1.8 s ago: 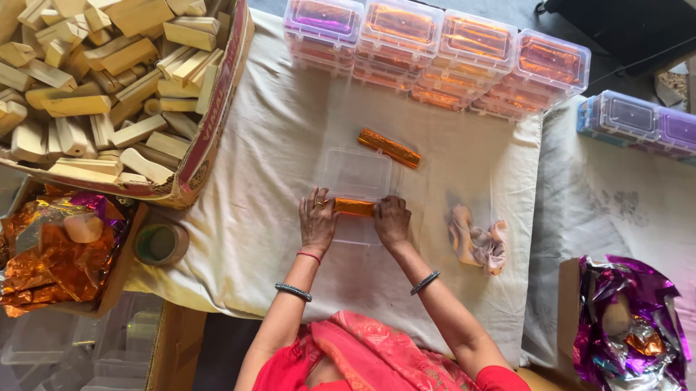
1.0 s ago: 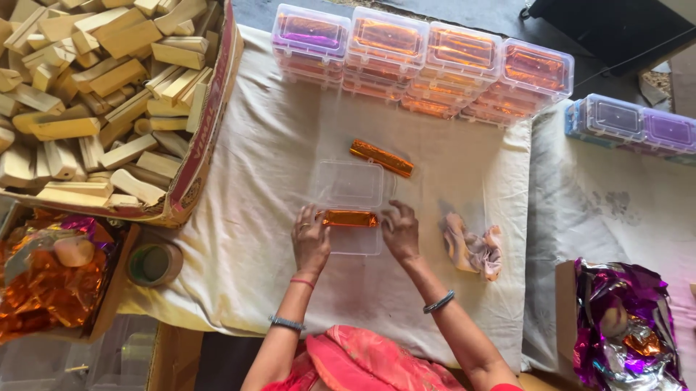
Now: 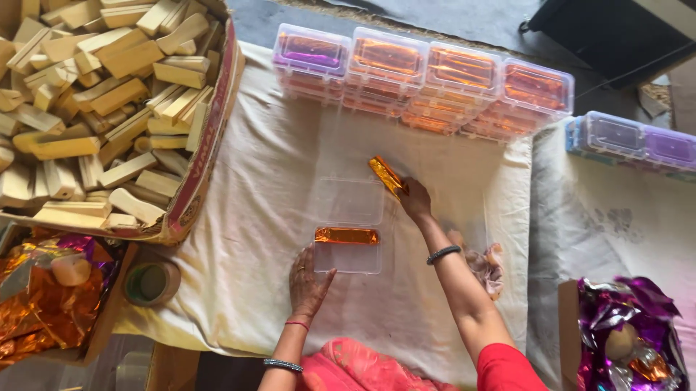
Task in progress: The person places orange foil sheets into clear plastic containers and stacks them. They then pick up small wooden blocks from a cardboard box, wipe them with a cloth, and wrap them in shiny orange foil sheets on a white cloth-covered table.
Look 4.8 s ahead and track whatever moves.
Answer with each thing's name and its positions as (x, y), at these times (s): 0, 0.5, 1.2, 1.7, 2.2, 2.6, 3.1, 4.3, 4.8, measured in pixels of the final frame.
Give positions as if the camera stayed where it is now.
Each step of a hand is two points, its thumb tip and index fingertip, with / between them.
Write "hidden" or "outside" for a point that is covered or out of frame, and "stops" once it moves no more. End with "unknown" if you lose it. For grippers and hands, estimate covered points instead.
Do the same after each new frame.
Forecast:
orange foil-wrapped block: (388, 178) (358, 249) (340, 259) (348, 260) stops
left hand: (336, 269)/(309, 243) (336, 270)/(311, 243) (332, 269)/(324, 246) (335, 267)/(326, 243) (332, 266)/(320, 245) (333, 259)/(322, 238) (307, 256)/(294, 236) (326, 261)/(317, 240) (321, 261)/(317, 245)
right hand: (396, 189)/(400, 179) (373, 252)/(370, 243) (353, 264)/(349, 248) (379, 266)/(375, 253) (375, 267)/(375, 258) (374, 261)/(377, 243) (424, 246)/(447, 224) (379, 267)/(385, 246) (378, 274)/(382, 256)

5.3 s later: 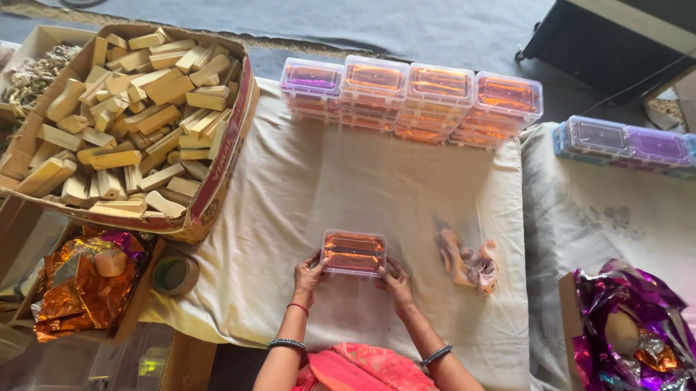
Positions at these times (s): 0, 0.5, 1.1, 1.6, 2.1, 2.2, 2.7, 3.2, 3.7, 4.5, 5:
clear plastic container with hinged lid: (353, 253) (350, 254) (299, 144) (323, 83) (327, 82) (326, 81) (318, 76) stops
orange foil-wrapped block: (355, 243) (352, 245) (298, 135) (322, 74) (328, 75) (327, 75) (319, 69) stops
orange foil-wrapped block: (352, 262) (349, 262) (300, 152) (323, 90) (327, 88) (325, 87) (317, 82) stops
pink wiping cloth: (468, 262) (468, 262) (468, 262) (468, 262) (468, 262) (468, 262) (468, 262) (468, 262) (475, 271) (403, 259) (435, 248)
left hand: (328, 258)/(323, 249) (323, 265)/(325, 267) (270, 162)/(274, 161) (296, 91)/(297, 92) (301, 87)/(301, 86) (302, 87)/(302, 85) (270, 47)/(234, 25) (337, 294)/(340, 270) (310, 302)/(306, 280) (292, 304)/(295, 302) (292, 305)/(296, 302)
right hand: (381, 268)/(385, 256) (377, 269)/(380, 258) (429, 269)/(443, 258) (431, 272)/(444, 264) (431, 270)/(445, 260) (430, 268)/(444, 259) (432, 270)/(445, 261) (433, 273)/(445, 264) (450, 267)/(467, 259) (386, 283)/(398, 263) (438, 253)/(441, 249)

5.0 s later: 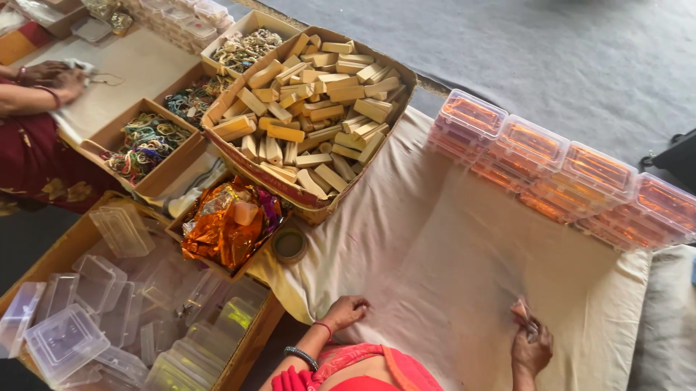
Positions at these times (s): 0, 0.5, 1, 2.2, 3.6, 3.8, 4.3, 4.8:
pink wiping cloth: (523, 316) (510, 322) (513, 329) (528, 331) (504, 337) (503, 337) (427, 280) (430, 279)
small wooden block: hidden hidden hidden (363, 122) (437, 291) (436, 286) (436, 285) (441, 284)
left hand: (364, 305)/(367, 304) (255, 154)/(257, 155) (299, 138)/(289, 116) (367, 128)/(360, 116) (428, 289)/(432, 288) (431, 298)/(429, 272) (419, 294)/(418, 284) (426, 295)/(422, 283)
right hand: (523, 323)/(528, 321) (488, 325)/(506, 322) (487, 331)/(506, 326) (512, 330)/(517, 337) (498, 345)/(508, 341) (487, 349)/(503, 337) (422, 297)/(427, 285) (431, 296)/(432, 281)

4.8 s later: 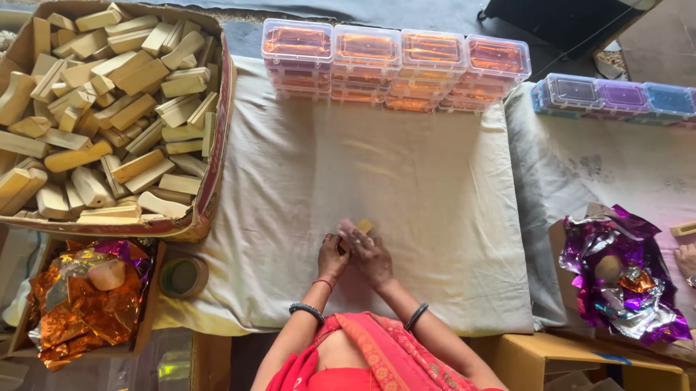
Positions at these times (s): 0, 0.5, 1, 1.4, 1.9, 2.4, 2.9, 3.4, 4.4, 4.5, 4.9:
pink wiping cloth: (349, 231) (351, 223) (346, 221) (362, 212) (359, 230) (371, 215) (357, 243) (378, 223) (376, 212) (376, 204) (354, 221)
small wooden block: (360, 229) (350, 235) (348, 233) (350, 235) (345, 232) (359, 235) (345, 223) (364, 233) (360, 228) (354, 222) (353, 208)
left hand: (352, 247)/(344, 238) (342, 235)/(349, 237) (337, 235)/(346, 245) (339, 236)/(343, 245) (339, 224)/(350, 232) (352, 226)/(363, 233) (334, 215)/(343, 214) (367, 230)/(372, 229) (364, 221)/(367, 234) (354, 211)/(368, 219) (337, 206)/(351, 216)
right hand: (356, 249)/(350, 235) (356, 240)/(354, 226) (350, 243)/(352, 232) (364, 226)/(363, 214) (361, 244)/(359, 236) (368, 216)/(364, 205) (360, 254)/(358, 246) (381, 201)/(366, 211) (382, 201)/(365, 200) (381, 200)/(374, 198) (352, 237)/(353, 215)

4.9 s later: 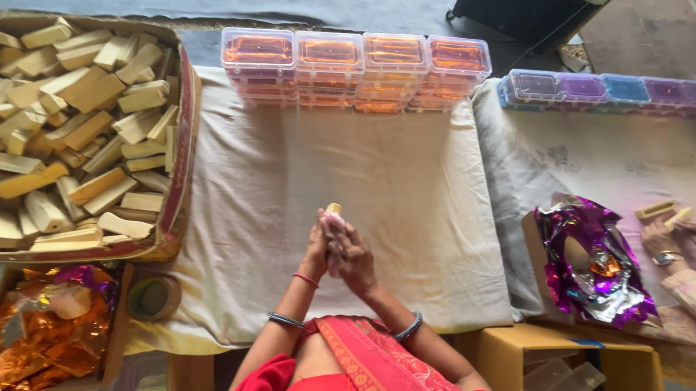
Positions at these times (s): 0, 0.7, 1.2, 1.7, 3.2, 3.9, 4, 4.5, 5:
pink wiping cloth: (333, 226) (339, 258) (337, 219) (347, 202) (352, 220) (368, 213) (359, 217) (384, 209) (377, 220)
small wooden block: (334, 213) (325, 225) (330, 226) (334, 226) (327, 223) (344, 224) (338, 227) (353, 223) (348, 236)
left hand: (317, 212)/(332, 221) (315, 211)/(330, 215) (332, 225)/(347, 219) (325, 211)/(340, 212) (316, 213)/(317, 211) (345, 230)/(343, 219) (345, 226)/(345, 217) (351, 233)/(332, 207) (350, 224)/(328, 202)
right hand: (332, 242)/(332, 220) (338, 255)/(340, 250) (334, 235)/(339, 216) (343, 215)/(348, 194) (343, 237)/(349, 219) (357, 226)/(363, 206) (353, 236)/(353, 218) (383, 221)/(385, 206) (375, 233)/(373, 224)

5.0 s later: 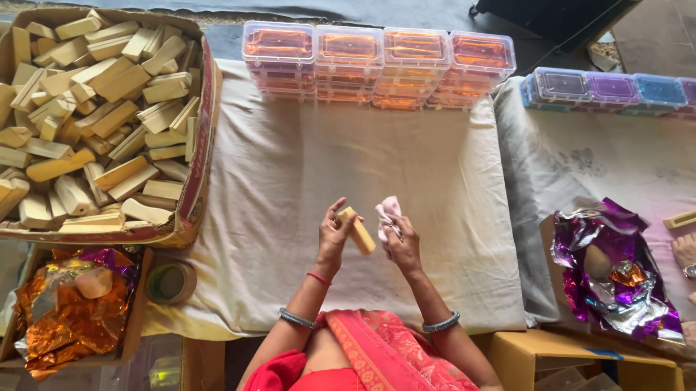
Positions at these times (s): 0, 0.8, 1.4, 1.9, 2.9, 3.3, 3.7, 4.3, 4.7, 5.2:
pink wiping cloth: (388, 215) (370, 209) (352, 198) (364, 210) (371, 217) (373, 240) (376, 247) (412, 197) (436, 224) (420, 238)
small wooden block: (358, 230) (353, 242) (353, 231) (353, 222) (357, 218) (343, 227) (368, 231) (405, 199) stops
left hand: (360, 219)/(340, 195) (366, 221)/(369, 211) (335, 206)/(349, 194) (353, 217)/(361, 218) (356, 220)/(366, 213) (332, 218)/(343, 209) (356, 225)/(369, 228) (299, 263)/(306, 262) (194, 266)/(203, 257) (54, 190)/(56, 186)
right hand: (385, 229)/(383, 219) (372, 205)/(366, 210) (344, 217)/(345, 198) (360, 211)/(359, 202) (364, 222)/(373, 205) (365, 252)/(370, 238) (361, 241)/(370, 226) (403, 206)/(410, 185) (418, 230)/(432, 213) (408, 248)/(417, 232)

